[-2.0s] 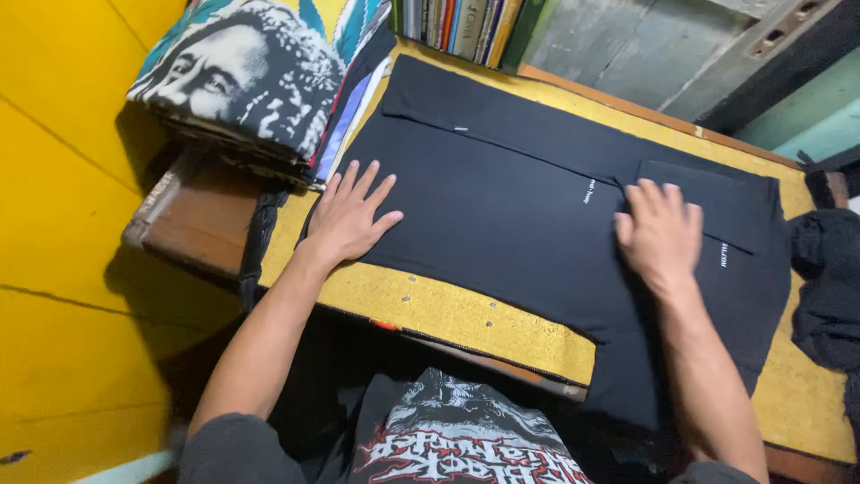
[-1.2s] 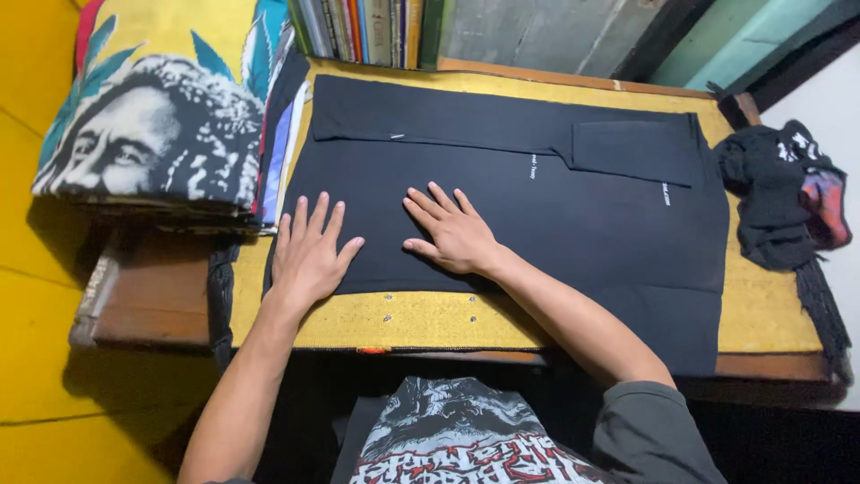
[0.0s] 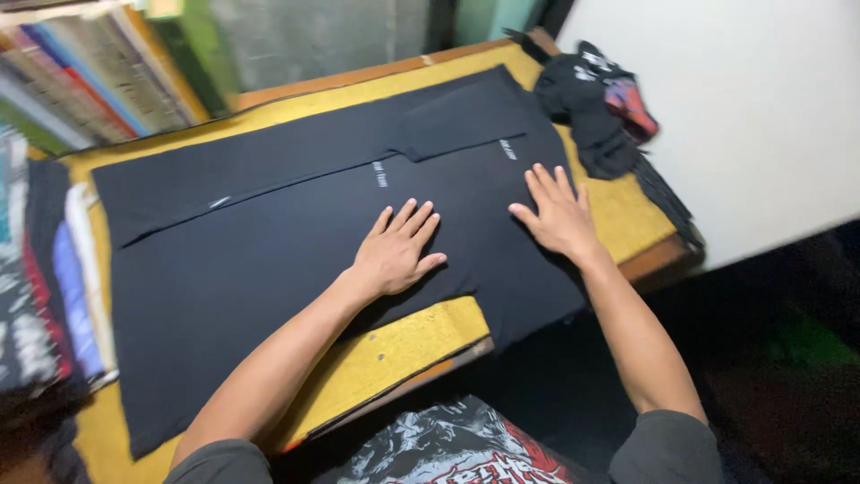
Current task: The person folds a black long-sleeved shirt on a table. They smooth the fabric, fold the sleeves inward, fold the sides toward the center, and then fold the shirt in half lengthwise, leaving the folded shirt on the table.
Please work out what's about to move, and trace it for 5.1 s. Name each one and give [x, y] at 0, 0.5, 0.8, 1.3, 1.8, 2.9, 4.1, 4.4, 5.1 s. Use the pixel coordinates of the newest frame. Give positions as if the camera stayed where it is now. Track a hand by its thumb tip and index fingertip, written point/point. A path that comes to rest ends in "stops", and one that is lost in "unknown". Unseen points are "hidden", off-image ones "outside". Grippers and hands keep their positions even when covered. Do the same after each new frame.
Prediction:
left hand: [442, 257]/[433, 219] [271, 245]/[246, 211] [271, 257]/[246, 224] [280, 255]/[253, 220] [252, 251]/[239, 223] [257, 249]/[239, 220] stops
right hand: [516, 207]/[532, 176] [286, 244]/[279, 198] [327, 241]/[322, 200] [539, 190]/[557, 163] [356, 211]/[356, 167] [518, 183]/[536, 157] [332, 224]/[323, 187] [460, 200]/[466, 168] [392, 204]/[390, 163]

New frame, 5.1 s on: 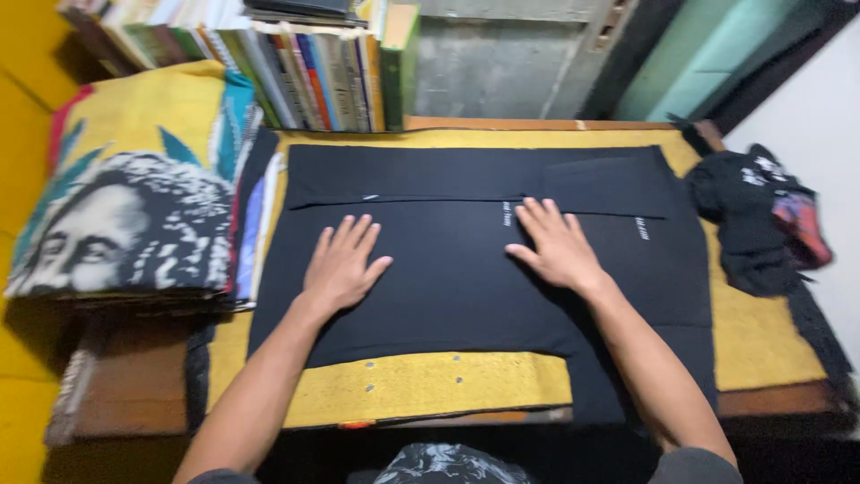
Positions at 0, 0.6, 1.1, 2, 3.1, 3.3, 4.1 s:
left hand: [386, 260]/[374, 228] [381, 260]/[370, 227] [395, 262]/[382, 230] [380, 262]/[367, 230] [646, 292]/[649, 262] [647, 293]/[640, 260] [360, 302]/[340, 265]
right hand: [513, 250]/[521, 211] [441, 254]/[445, 216] [665, 279]/[691, 259] [403, 249]/[406, 210] [667, 262]/[691, 251] [669, 262]/[690, 250] [658, 247]/[687, 232]

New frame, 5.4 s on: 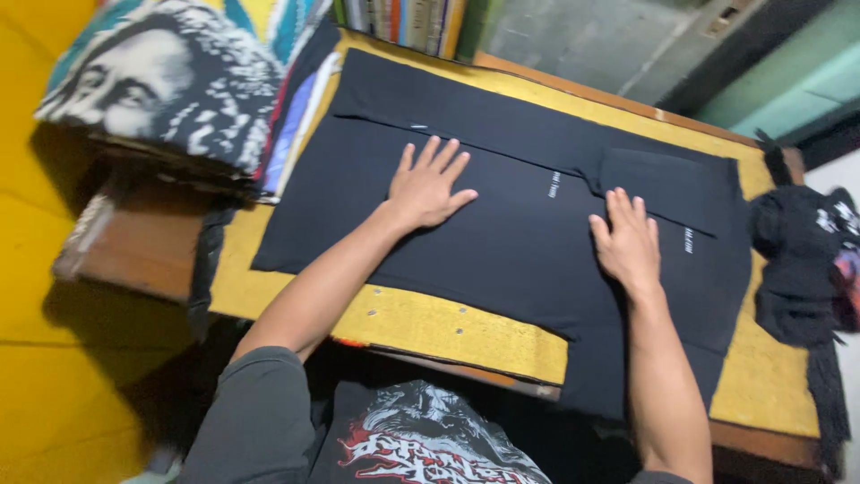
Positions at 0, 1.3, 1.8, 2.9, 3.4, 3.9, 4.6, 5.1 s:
left hand: [471, 193]/[461, 157] [501, 258]/[499, 214] [340, 246]/[330, 202] [562, 242]/[573, 218] [395, 186]/[386, 147] [433, 189]/[420, 145] [600, 242]/[601, 203] [485, 198]/[481, 162]
right hand: [593, 220]/[612, 196] [594, 225]/[613, 202] [585, 224]/[602, 197] [600, 233]/[614, 209] [598, 225]/[614, 200] [597, 225]/[612, 201] [619, 228]/[628, 198] [610, 225]/[617, 197]

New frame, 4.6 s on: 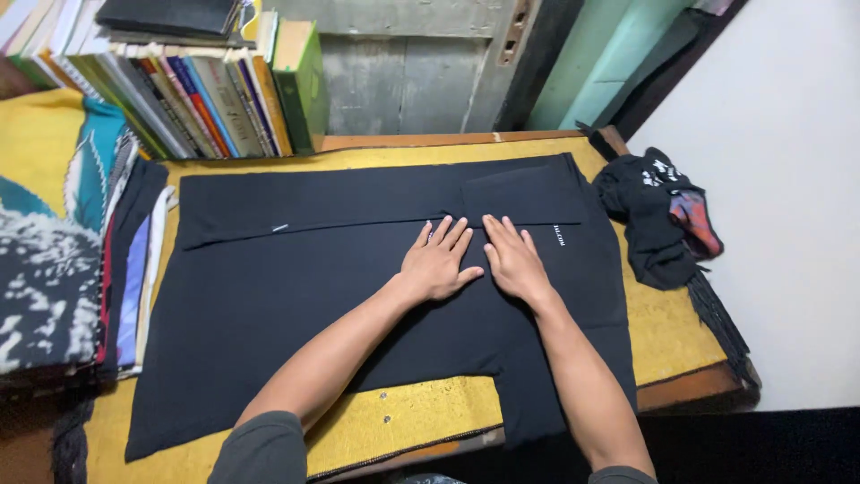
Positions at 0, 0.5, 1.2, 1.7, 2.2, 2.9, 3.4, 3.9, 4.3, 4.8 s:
left hand: [476, 269]/[465, 233] [358, 276]/[345, 242] [317, 274]/[303, 241] [442, 261]/[436, 231] [336, 283]/[319, 250] [357, 277]/[342, 241] [457, 288]/[450, 252] [296, 295]/[278, 262] [345, 282]/[326, 246] [452, 278]/[441, 243]

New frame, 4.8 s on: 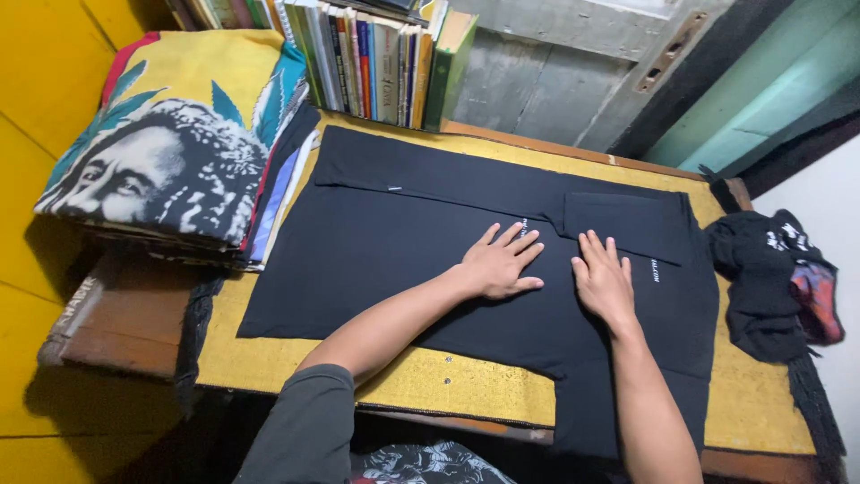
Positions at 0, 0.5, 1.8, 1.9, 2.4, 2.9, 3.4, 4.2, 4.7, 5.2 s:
left hand: [540, 281]/[536, 246] [519, 272]/[514, 239] [394, 243]/[374, 212] [421, 248]/[404, 215] [538, 271]/[537, 242] [549, 286]/[546, 252] [369, 241]/[357, 210] [546, 286]/[547, 251] [439, 264]/[432, 230] [368, 254]/[357, 224]
right hand: [577, 262]/[582, 238] [575, 262]/[582, 240] [574, 266]/[581, 242] [573, 267]/[581, 244] [577, 265]/[583, 242] [578, 265]/[584, 242] [572, 263]/[580, 241] [579, 270]/[586, 246] [576, 265]/[583, 243] [550, 262]/[558, 231]

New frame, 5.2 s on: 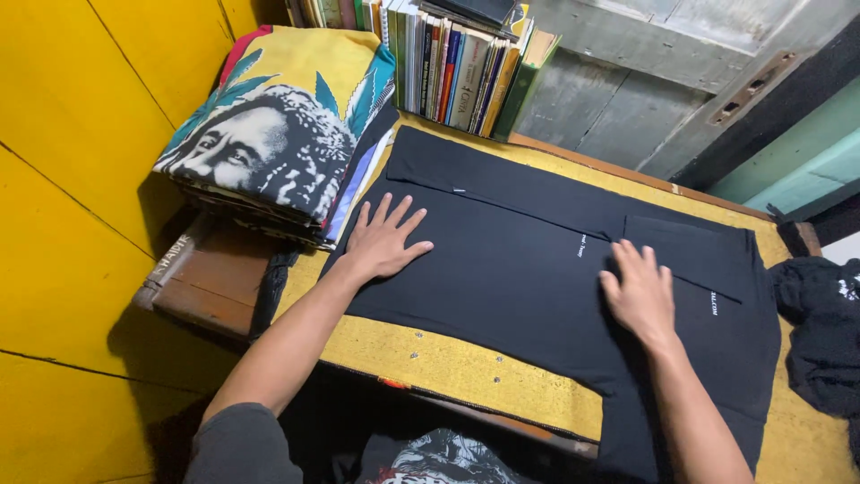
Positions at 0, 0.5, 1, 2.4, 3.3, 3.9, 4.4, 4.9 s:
left hand: [429, 243]/[419, 214] [422, 241]/[416, 214] [453, 274]/[454, 241] [436, 258]/[429, 227] [395, 276]/[397, 247] [334, 295]/[329, 295] [323, 299]/[320, 299] [320, 303]/[319, 305]
right hand: [605, 276]/[616, 247] [447, 261]/[455, 228] [612, 321]/[630, 294] [560, 298]/[574, 269] [507, 322]/[506, 292] [447, 333]/[444, 316] [502, 341]/[499, 329] [504, 348]/[502, 339]

